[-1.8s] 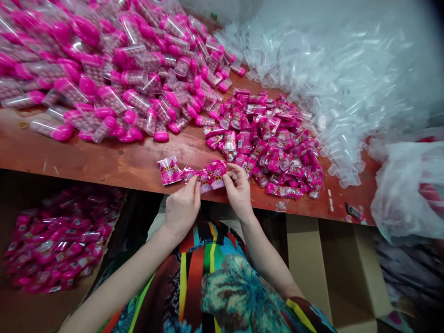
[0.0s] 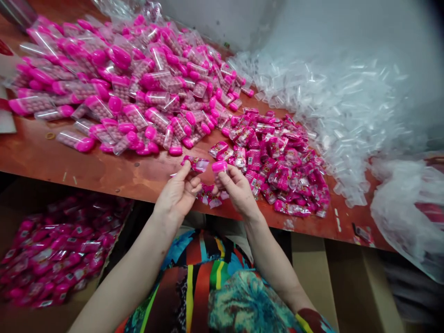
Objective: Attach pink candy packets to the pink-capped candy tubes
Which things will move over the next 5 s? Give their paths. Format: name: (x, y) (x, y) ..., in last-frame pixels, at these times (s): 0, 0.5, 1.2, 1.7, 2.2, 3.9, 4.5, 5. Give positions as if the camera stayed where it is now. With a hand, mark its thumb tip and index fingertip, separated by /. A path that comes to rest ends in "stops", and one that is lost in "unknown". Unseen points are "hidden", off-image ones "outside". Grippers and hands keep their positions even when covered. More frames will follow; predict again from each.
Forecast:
pink-capped candy tube: (220, 173) (232, 186) (232, 190) (229, 193) (228, 192) hidden hidden hidden
pink printed candy packet: (196, 165) (213, 173) (221, 174) (219, 176) (219, 173) hidden hidden hidden
pink printed candy packet: hidden hidden hidden hidden hidden hidden (229, 206) (225, 191)
left hand: (193, 162)/(191, 166) (210, 169)/(208, 175) (226, 176)/(223, 186) (232, 184)/(224, 196) (227, 183)/(225, 192) unknown
right hand: (220, 174)/(216, 170) (239, 186)/(236, 175) (229, 194)/(236, 181) (230, 196)/(230, 182) (231, 198)/(231, 182) (225, 213)/(234, 195) (235, 219)/(230, 215) (236, 201)/(237, 188)

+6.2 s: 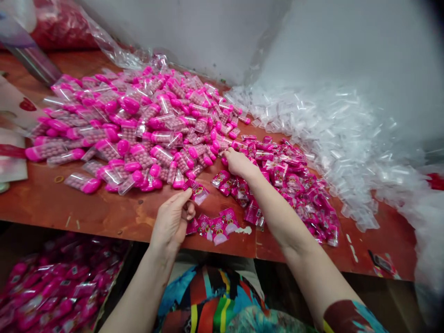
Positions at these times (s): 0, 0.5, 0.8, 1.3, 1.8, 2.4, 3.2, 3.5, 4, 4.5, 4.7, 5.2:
pink-capped candy tube: hidden (227, 161) (226, 210) (234, 223) (233, 234) (233, 229) (235, 224) (236, 225) (237, 227) (236, 231) (236, 226) (233, 227)
pink printed candy packet: (198, 192) (197, 192) (203, 193) (222, 204) (224, 212) (224, 206) (225, 206) (228, 210) (227, 213) (234, 224) (235, 222) (231, 224)
left hand: (196, 191)/(191, 200) (196, 194)/(190, 201) (201, 196)/(197, 203) (223, 206)/(222, 216) (235, 215)/(233, 229) (234, 217)/(231, 231) (233, 214)/(232, 226) (237, 218)/(236, 230) (239, 223)/(240, 236) (247, 241)/(245, 258) (243, 229)/(239, 225) (237, 226)/(231, 211)
right hand: (228, 160)/(224, 157) (221, 168)/(222, 160) (225, 209)/(223, 207) (235, 222)/(233, 222) (231, 227)/(229, 231) (235, 233)/(237, 215) (234, 234)/(238, 217) (239, 232)/(240, 217) (240, 234)/(239, 217) (240, 241)/(236, 227) (240, 238)/(237, 227) (237, 242)/(235, 223)

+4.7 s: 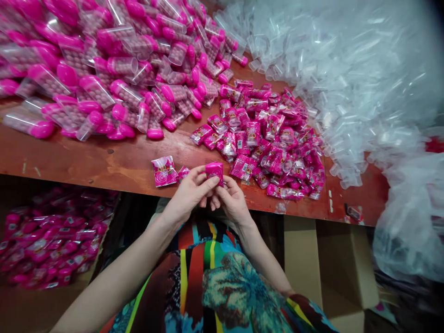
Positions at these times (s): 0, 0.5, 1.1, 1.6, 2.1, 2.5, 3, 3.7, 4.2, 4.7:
pink printed candy packet: hidden hidden hidden hidden (214, 196) (216, 182) (208, 175) (215, 179) (199, 149) (173, 128)
left hand: (220, 178)/(219, 176) (215, 175)/(210, 162) (216, 167)/(213, 158) (209, 187)/(210, 182) (209, 182)/(208, 194) (206, 170)/(207, 194) (208, 178)/(203, 167) (214, 172)/(213, 189) (201, 152)/(197, 167) (172, 129)/(168, 142)
right hand: (218, 188)/(217, 179) (216, 192)/(215, 175) (220, 180)/(221, 166) (210, 195)/(216, 177) (226, 201)/(222, 197) (223, 186)/(221, 188) (214, 190)/(211, 184) (225, 187)/(217, 177) (204, 154)/(205, 147) (197, 109)/(190, 105)

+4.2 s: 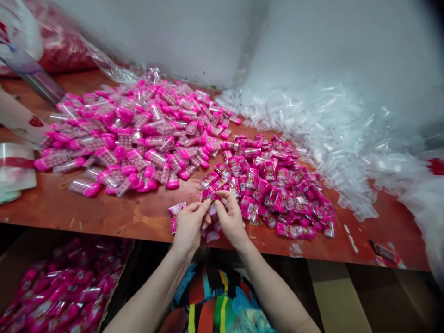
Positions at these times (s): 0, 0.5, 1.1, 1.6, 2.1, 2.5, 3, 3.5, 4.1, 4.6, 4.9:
pink printed candy packet: (211, 196) (191, 182) (186, 181) (195, 186) (201, 191) (199, 198) (203, 201) (208, 205) (211, 199) hidden hidden
pink-capped candy tube: hidden hidden (211, 168) (210, 198) (215, 207) (213, 213) (214, 215) (217, 218) (215, 205) hidden hidden
left hand: (213, 199)/(210, 212) (191, 184)/(187, 192) (183, 181)/(179, 189) (197, 187)/(195, 197) (210, 197)/(207, 210) (214, 203)/(211, 215) (214, 208)/(211, 223) (219, 210)/(217, 223) (220, 200)/(220, 206) (222, 216)/(227, 215) (213, 224)/(217, 215)
right hand: (215, 200)/(215, 194) (208, 164)/(202, 162) (209, 167)/(207, 160) (210, 198)/(214, 187) (211, 214)/(217, 193) (214, 216)/(216, 196) (211, 218)/(217, 197) (221, 220)/(218, 203) (217, 207)/(215, 196) (223, 152)/(221, 154) (212, 149)/(211, 149)

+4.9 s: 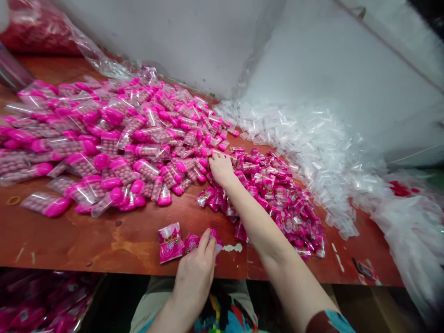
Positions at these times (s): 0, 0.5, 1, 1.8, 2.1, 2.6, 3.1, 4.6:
pink-capped candy tube: hidden (240, 216) (250, 255) (234, 244) (246, 245) (240, 245) (242, 252) (235, 256)
pink printed candy packet: hidden hidden hidden (210, 240) (213, 243) (218, 250) (217, 241) (222, 239)
left hand: (210, 251)/(215, 239) (208, 261)/(210, 252) (213, 257)/(216, 248) (216, 248)/(210, 266) (222, 247)/(216, 258) (223, 242)/(219, 259) (219, 232)/(211, 247) (233, 247)/(227, 268)
right hand: (211, 163)/(209, 162) (238, 220)/(235, 199) (237, 259)/(241, 252) (226, 245)/(225, 235) (230, 245)/(234, 232) (228, 248)/(230, 234) (241, 249)/(237, 243) unknown

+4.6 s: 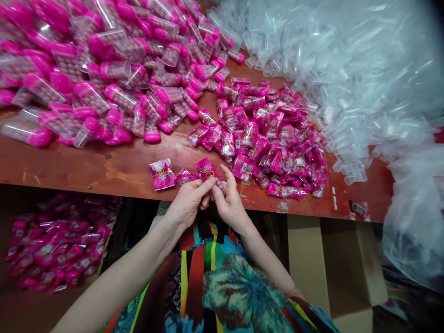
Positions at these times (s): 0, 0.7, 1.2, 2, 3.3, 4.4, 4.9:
pink-capped candy tube: (219, 185) (206, 177) hidden hidden hidden hidden hidden
pink-capped candy tube: hidden hidden hidden (239, 178) (225, 186) (221, 196) (216, 192)
pink printed candy packet: hidden hidden hidden hidden (208, 182) (212, 182) (200, 173)
left hand: (217, 177)/(212, 195) (211, 174)/(210, 194) (187, 174)/(191, 175) (209, 186)/(211, 176) (215, 186)/(208, 197) (214, 177)/(211, 192) (217, 182)/(210, 198)

